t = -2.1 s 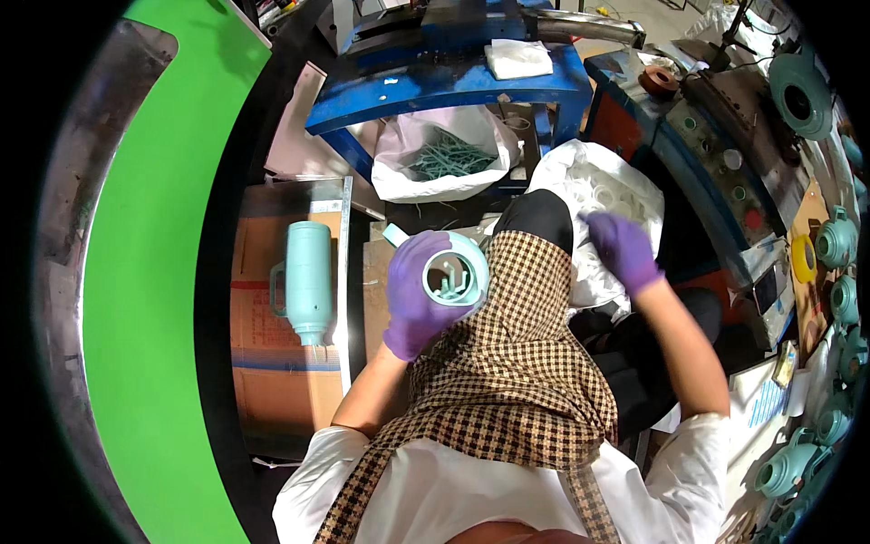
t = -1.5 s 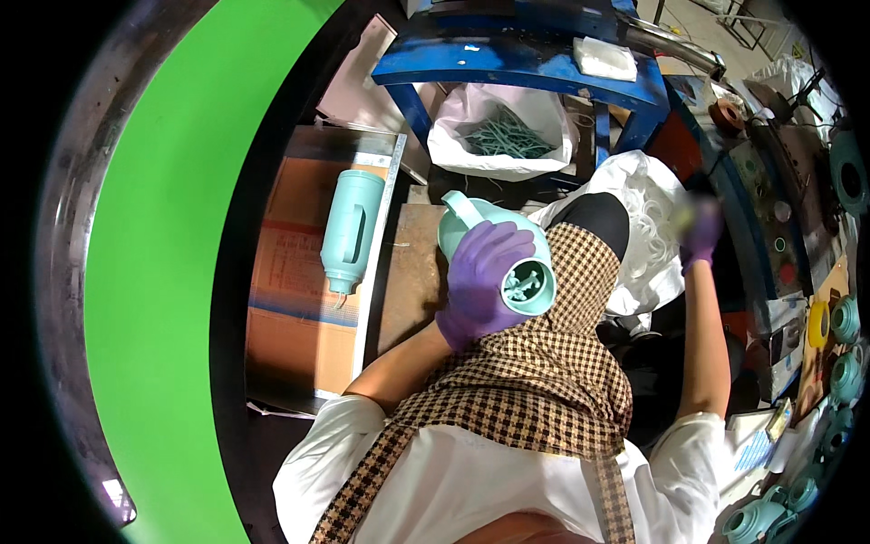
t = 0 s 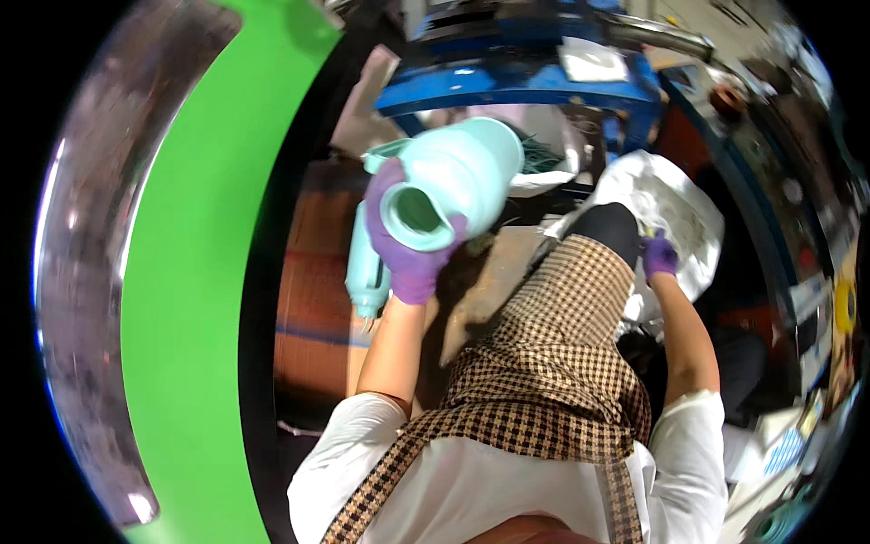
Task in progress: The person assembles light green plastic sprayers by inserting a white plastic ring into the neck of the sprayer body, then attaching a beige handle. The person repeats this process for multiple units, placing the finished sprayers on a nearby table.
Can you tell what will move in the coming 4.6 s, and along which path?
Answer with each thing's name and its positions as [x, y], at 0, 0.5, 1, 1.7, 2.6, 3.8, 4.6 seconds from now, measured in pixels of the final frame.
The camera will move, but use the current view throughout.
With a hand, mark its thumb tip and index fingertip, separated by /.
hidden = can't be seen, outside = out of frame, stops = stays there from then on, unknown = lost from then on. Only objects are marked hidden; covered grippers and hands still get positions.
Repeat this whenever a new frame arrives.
light green plastic body: [453, 177] [493, 276] [509, 272] [499, 245] [530, 244] [608, 266] [460, 203]
yellow-handled trimming knife: [650, 234] [666, 252] stops
white plastic ring: hidden [600, 281] [576, 324] [561, 327] hidden hidden hidden
left hand: [473, 216]/[407, 168] [521, 302]/[493, 255] [538, 300]/[524, 251] [568, 317]/[587, 284] [588, 323]/[599, 287] [560, 352]/[580, 375] [399, 304]/[404, 264]
right hand: [645, 238]/[651, 231] [620, 285]/[619, 263] [564, 346]/[565, 322] [570, 330]/[562, 320] [572, 353]/[561, 324] [669, 215]/[676, 223] [538, 13]/outside

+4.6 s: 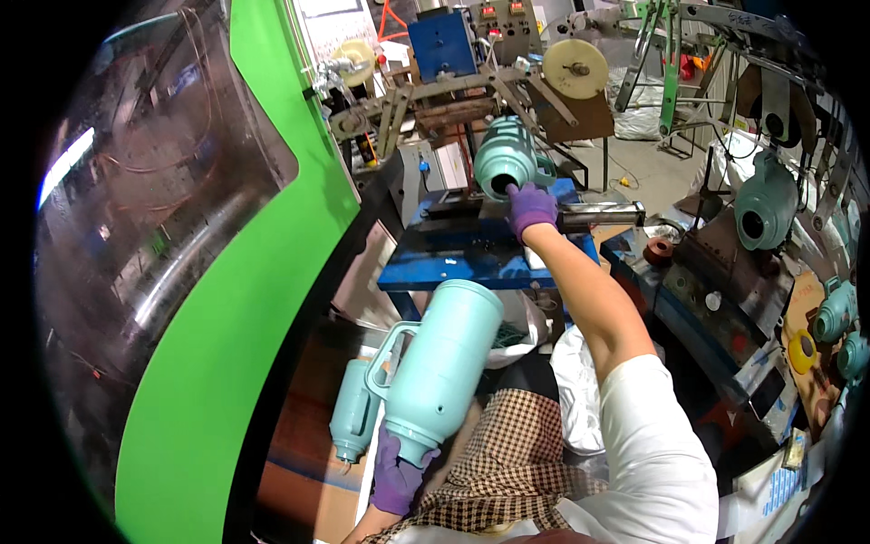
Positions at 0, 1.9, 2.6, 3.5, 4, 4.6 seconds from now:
light green plastic body: [442, 367] [510, 168] stops
light green plastic body: [507, 156] [553, 287] [763, 215] [762, 207] stops
light green plastic body: [765, 201] [770, 205] [666, 497] [711, 497] [634, 447] [597, 437]
left hand: [393, 436]/[396, 409] [451, 273]/[451, 262] [750, 261]/[732, 229] [681, 485]/[690, 465] [648, 323]/[670, 323] [619, 323]/[629, 326]
right hand: [507, 216]/[508, 188] [745, 256]/[747, 251] outside/[699, 539] [724, 530]/[744, 513] unknown

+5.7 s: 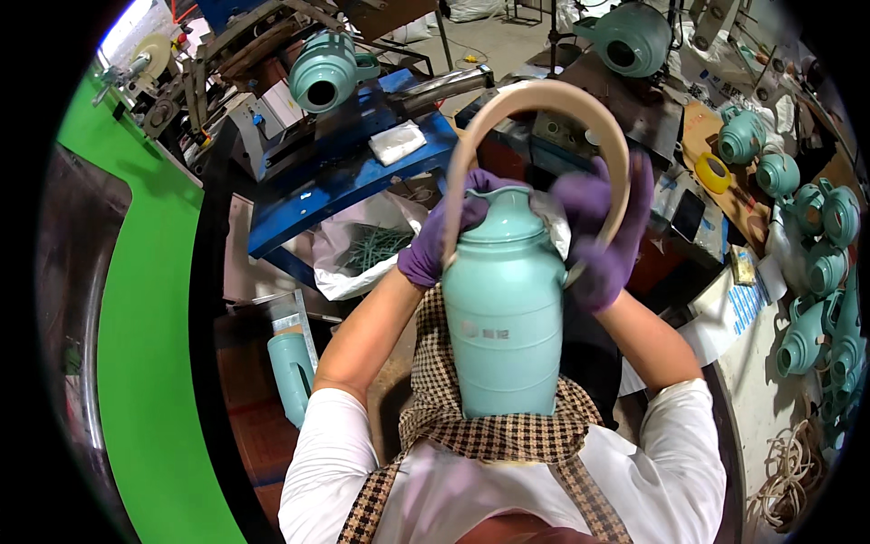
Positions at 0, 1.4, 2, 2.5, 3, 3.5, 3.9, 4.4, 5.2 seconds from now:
light green plastic body: [503, 306] [806, 265] hidden hidden hidden hidden hidden hidden hidden
light green plastic body: [292, 377] [292, 377] [292, 377] [292, 377] [286, 387] [262, 412] [233, 384] [371, 337] [376, 326]
beige curved handle: [541, 98] [813, 284] hidden hidden hidden hidden hidden hidden hidden
left hand: [494, 207]/[508, 185] [487, 309]/[500, 323] [542, 326]/[548, 323] [341, 396]/[348, 397] [317, 425]/[314, 428] [287, 417]/[264, 409] [304, 358]/[277, 339] [461, 357]/[431, 312] [435, 347]/[406, 319]
right hand: [574, 246]/[599, 179] [819, 401]/[822, 361] unknown

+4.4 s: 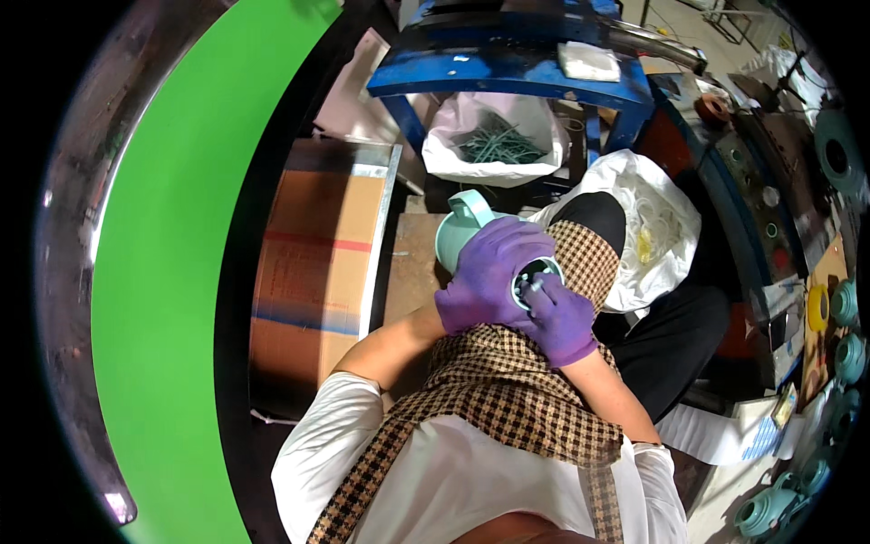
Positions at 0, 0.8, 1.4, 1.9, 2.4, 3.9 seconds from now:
light green plastic body: [489, 245] [533, 253] [486, 259] [493, 250] [506, 236] [538, 245]
yellow-handled trimming knife: [643, 245] hidden hidden [666, 239] [577, 269] [571, 328]
left hand: [549, 311]/[553, 250] [527, 284]/[518, 239] [533, 289]/[526, 237] [541, 286]/[542, 238] [554, 288]/[561, 248] [555, 292]/[563, 260]
right hand: [513, 323]/[521, 288] [640, 243]/[645, 239] [654, 230]/[668, 219] [669, 244]/[674, 212] [583, 282]/[590, 263] [554, 305]/[568, 337]

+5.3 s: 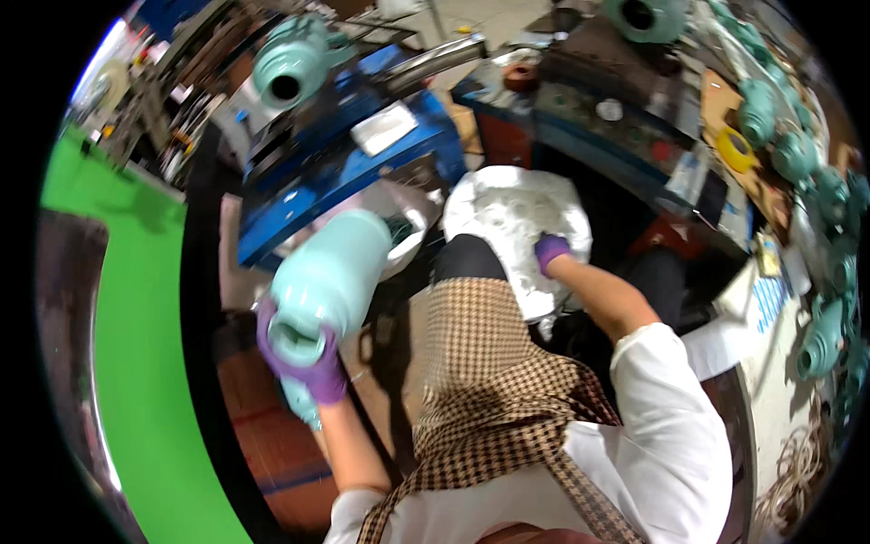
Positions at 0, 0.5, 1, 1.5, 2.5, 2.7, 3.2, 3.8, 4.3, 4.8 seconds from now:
light green plastic body: [292, 65] [292, 65] [292, 65] [292, 65] [292, 65] [292, 65] [292, 65] [292, 65] [292, 65] [389, 165]
light green plastic body: [329, 283] [396, 352] [360, 356] [343, 354] [458, 275] [486, 279] [483, 281] [471, 284] [375, 314] [225, 235]
white plastic ring: hidden [511, 229] [481, 341] [411, 347] hidden hidden hidden hidden hidden hidden
small blue and white sticker: hidden hidden hidden hidden hidden [758, 323] [730, 275] [493, 225] [368, 244] hidden
left hand: [331, 315]/[272, 297] [419, 368]/[379, 338] [425, 353]/[386, 316] [435, 350]/[405, 310] [483, 402]/[497, 395] [495, 410]/[510, 404] [486, 384]/[515, 385] [497, 408]/[526, 406] [406, 419]/[351, 385] [262, 324]/[222, 301]
right hand: [542, 259]/[543, 243] [513, 242]/[522, 230] [487, 358]/[488, 345] [432, 366]/[409, 355] [730, 320]/[735, 311] [757, 329]/[763, 324] [737, 281]/[738, 276] [490, 213]/[496, 210] [386, 197]/[370, 154] [488, 240]/[496, 220]

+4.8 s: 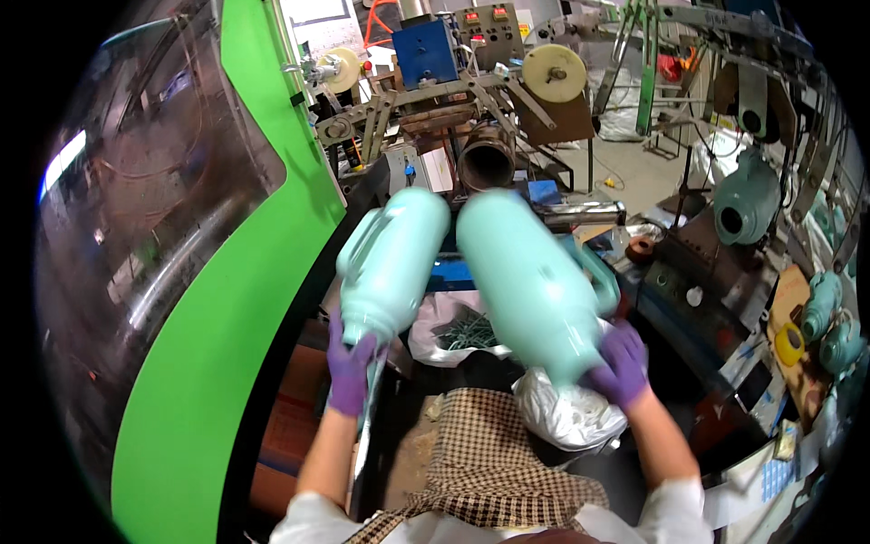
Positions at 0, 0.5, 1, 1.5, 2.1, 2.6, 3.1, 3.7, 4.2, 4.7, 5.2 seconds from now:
light green plastic body: [533, 286] [527, 416] [581, 415] [515, 322] [572, 237] [747, 197] [739, 204] stops
light green plastic body: [745, 201] [745, 201] [745, 201] [745, 201] [722, 329] [636, 474] [661, 485] [627, 438] [567, 420] [565, 423] [576, 424]
light green plastic body: [391, 265] [497, 154] [525, 190] stops
left hand: [377, 338]/[350, 304] [489, 199]/[515, 175] [582, 399]/[635, 365] [420, 279]/[425, 267] [484, 267]/[481, 253] [728, 228]/[720, 202] [726, 383]/[757, 349] [664, 344]/[671, 342] [598, 315]/[605, 325] [582, 309]/[590, 318] [606, 337]/[603, 329]
right hand: [569, 362]/[580, 349] [571, 439]/[588, 416] [697, 527]/[754, 385] [698, 365]/[725, 304] [704, 431]/[717, 425] [635, 522]/[656, 511] [650, 490]/[664, 486] unknown

